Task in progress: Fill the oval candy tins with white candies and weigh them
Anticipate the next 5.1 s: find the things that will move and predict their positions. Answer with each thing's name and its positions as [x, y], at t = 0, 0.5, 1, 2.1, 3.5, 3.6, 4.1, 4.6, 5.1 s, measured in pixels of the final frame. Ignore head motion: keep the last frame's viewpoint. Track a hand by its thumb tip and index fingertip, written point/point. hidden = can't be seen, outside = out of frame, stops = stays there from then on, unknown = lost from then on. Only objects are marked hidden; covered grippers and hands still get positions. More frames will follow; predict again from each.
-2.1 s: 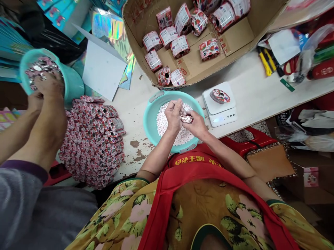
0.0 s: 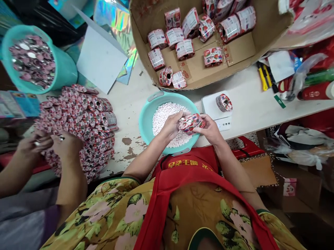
oval strawberry-print candy tin: [191, 124] [205, 129] [241, 138] [241, 131] [222, 107] stops
oval strawberry-print candy tin: [224, 103] [224, 103] [224, 103] [226, 106] [128, 107] stops
oval strawberry-print candy tin: [213, 57] [213, 57] [213, 57] [213, 57] [210, 57] [215, 41] [200, 122] [180, 130] [182, 128]
left hand: [185, 109]/[189, 115] [182, 112]/[182, 116] [220, 108]/[221, 104] [225, 105]/[225, 103] [183, 125]/[178, 121] [189, 130]/[184, 125] [175, 116]/[172, 119] [172, 114]/[171, 120] [175, 107]/[175, 115]
right hand: [192, 130]/[196, 118] [203, 137]/[205, 124] [238, 141]/[245, 135] [240, 134]/[247, 131] [206, 61]/[212, 50] [213, 40]/[215, 40] [195, 127]/[196, 116] [177, 134]/[178, 127] [178, 131]/[180, 124]

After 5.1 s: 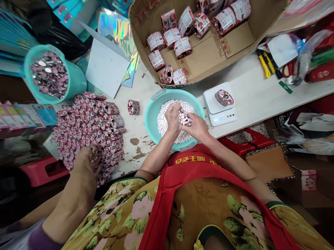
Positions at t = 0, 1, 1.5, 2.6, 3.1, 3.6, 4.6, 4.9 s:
oval strawberry-print candy tin: [187, 122] [189, 118] [191, 120] [234, 133] [242, 131] [247, 132] [256, 117] [256, 105]
left hand: [178, 100]/[179, 109] [180, 95]/[184, 105] [170, 93]/[177, 104] [230, 98]/[225, 99] [232, 97]/[228, 95] [224, 98]/[221, 99] [225, 99]/[223, 99] [228, 105]/[224, 106]
right hand: [183, 125]/[184, 119] [184, 121]/[186, 116] [187, 125]/[187, 116] [230, 134]/[232, 128] [238, 132]/[241, 126] [243, 132]/[248, 128] [251, 116]/[258, 113] [247, 107]/[267, 99]

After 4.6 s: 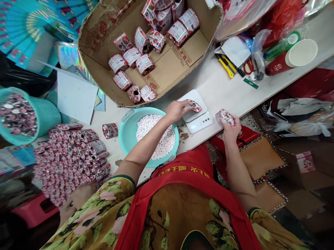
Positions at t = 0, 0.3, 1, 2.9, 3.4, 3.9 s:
oval strawberry-print candy tin: [194, 106] [193, 108] [194, 130] [153, 119] [116, 141] hidden
oval strawberry-print candy tin: [225, 118] [224, 106] [224, 106] [195, 104] [191, 102] [191, 102]
left hand: [190, 108]/[189, 108] [193, 113]/[191, 115] [183, 109]/[187, 121] [149, 125]/[145, 126] [117, 142]/[115, 145] unknown
right hand: [219, 119]/[227, 114] [213, 111]/[230, 100] [191, 138]/[195, 128] [195, 109]/[201, 104] [201, 114]/[209, 106] [201, 118]/[206, 112]

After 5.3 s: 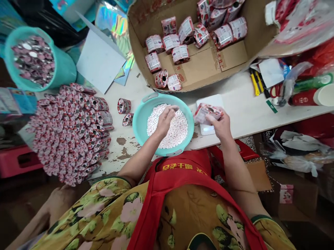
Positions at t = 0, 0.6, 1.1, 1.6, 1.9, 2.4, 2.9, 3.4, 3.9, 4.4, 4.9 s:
oval strawberry-print candy tin: [208, 114] [183, 135] [188, 131] [213, 109] [213, 109] [213, 109] [213, 109] [214, 109] [105, 125] [118, 124] [118, 124]
oval strawberry-print candy tin: [175, 83] [175, 83] [175, 83] [175, 83] [175, 83] [175, 83] [175, 83] [175, 83] [175, 83] [183, 68] [211, 113]
left hand: [175, 109]/[179, 109] [181, 113]/[187, 118] [181, 114]/[183, 117] [177, 115]/[177, 114] [177, 115]/[177, 115] [178, 116]/[179, 115] [203, 112]/[199, 114] [212, 112]/[210, 113] [109, 126]/[109, 129] [151, 125]/[151, 123] [188, 127]/[188, 120]
right hand: [204, 115]/[208, 110] [180, 134]/[183, 135] [187, 136]/[190, 128] [212, 114]/[221, 107] [235, 125]/[240, 123] [233, 133]/[235, 131] [232, 132]/[233, 131] [237, 122]/[242, 120] [176, 73]/[183, 73] [178, 69]/[182, 64] [207, 115]/[216, 107]

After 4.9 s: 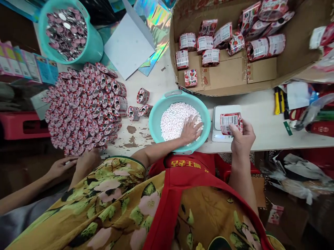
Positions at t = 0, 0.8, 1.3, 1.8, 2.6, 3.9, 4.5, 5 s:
oval strawberry-print candy tin: [231, 123] [207, 132] [195, 132] [192, 128] [192, 128] [207, 132] hidden hidden
oval strawberry-print candy tin: [190, 78] [190, 78] [190, 78] [190, 78] [190, 78] [190, 78] [190, 78] [195, 68]
left hand: [202, 131]/[203, 124] [178, 114]/[182, 116] [179, 111]/[184, 117] [187, 113]/[186, 118] [193, 109]/[188, 117] [187, 115]/[186, 111] [190, 138]/[189, 137] [177, 110]/[181, 116]
right hand: [230, 125]/[239, 119] [202, 135]/[209, 127] [188, 136]/[192, 128] [186, 134]/[188, 128] [187, 133]/[189, 125] [203, 134]/[208, 125] [204, 75]/[204, 65] [198, 78]/[196, 67]

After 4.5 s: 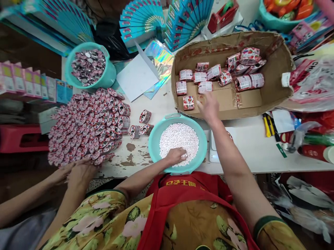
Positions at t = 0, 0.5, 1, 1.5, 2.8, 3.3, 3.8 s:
oval strawberry-print candy tin: [188, 103] [191, 98] [206, 136] [191, 143] [189, 147] [192, 149] [192, 152]
left hand: [187, 158]/[185, 157] [174, 131]/[178, 137] unknown
right hand: [198, 103]/[198, 95] [193, 106]/[191, 97] [202, 140]/[206, 132] [186, 149]/[192, 141] [185, 151]/[186, 143] [185, 152]/[187, 144] [187, 156]/[190, 146]

